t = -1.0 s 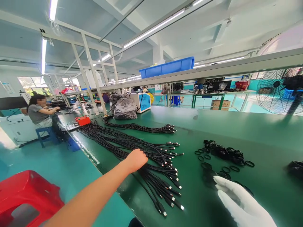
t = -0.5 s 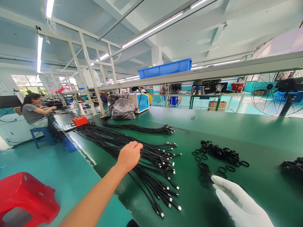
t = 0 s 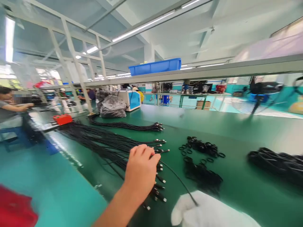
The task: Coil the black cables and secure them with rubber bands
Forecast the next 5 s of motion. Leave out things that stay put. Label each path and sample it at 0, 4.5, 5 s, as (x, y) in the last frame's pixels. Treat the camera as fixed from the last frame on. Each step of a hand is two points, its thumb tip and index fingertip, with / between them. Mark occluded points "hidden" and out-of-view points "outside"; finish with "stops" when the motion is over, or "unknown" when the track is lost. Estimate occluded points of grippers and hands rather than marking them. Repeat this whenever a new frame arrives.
black cable: (166, 166) (210, 193) (200, 186)
left hand: (156, 164)/(164, 163) (187, 183)/(190, 193) (183, 203)/(184, 212)
right hand: (188, 222)/(176, 218) (226, 212)/(205, 198) (198, 188)/(184, 177)

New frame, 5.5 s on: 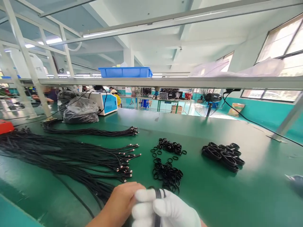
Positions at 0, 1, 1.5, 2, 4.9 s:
black cable: (159, 197) (153, 208) (160, 199) (159, 205) (156, 200)
left hand: (142, 191)/(143, 202) (145, 190)/(145, 187) unknown
right hand: (161, 209)/(146, 199) (146, 210)/(137, 215) (154, 192)/(144, 192) (154, 208)/(142, 210) (144, 224)/(138, 198)

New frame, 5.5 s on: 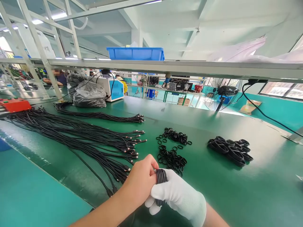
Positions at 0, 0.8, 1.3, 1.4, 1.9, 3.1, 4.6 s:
black cable: (160, 183) (158, 182) (163, 174) (163, 173) (164, 176) (161, 179) (159, 168)
left hand: (157, 174)/(157, 173) (146, 173)/(158, 174) (149, 172)/(155, 170) (151, 183)/(155, 180) (149, 169)/(151, 170) (150, 170)/(157, 168) unknown
right hand: (151, 194)/(144, 189) (148, 205)/(148, 192) (153, 177)/(150, 176) (154, 174)/(152, 173) (156, 177)/(151, 173) (152, 195)/(150, 184) (157, 175)/(155, 163)

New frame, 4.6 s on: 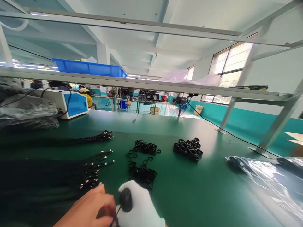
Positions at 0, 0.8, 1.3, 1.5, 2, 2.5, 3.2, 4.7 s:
black cable: (125, 201) (128, 198) (132, 210) (135, 200) (128, 205) (124, 205) (119, 220) (118, 210)
right hand: (122, 211)/(120, 196) (121, 219)/(120, 199) outside/(120, 205) outside/(127, 203) outside/(115, 219) (128, 183)/(115, 210) (111, 211)/(109, 208) outside/(112, 213)

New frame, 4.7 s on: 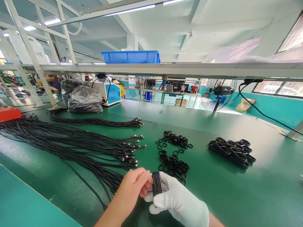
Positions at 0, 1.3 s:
left hand: (152, 176)/(152, 186) (150, 176)/(155, 167)
right hand: (155, 209)/(151, 186) (163, 187)/(146, 187)

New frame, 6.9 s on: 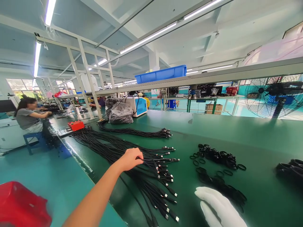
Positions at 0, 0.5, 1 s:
black cable: (140, 159) (168, 170) (207, 211)
left hand: (144, 160)/(144, 156) (173, 172)/(177, 176) (210, 213)/(215, 212)

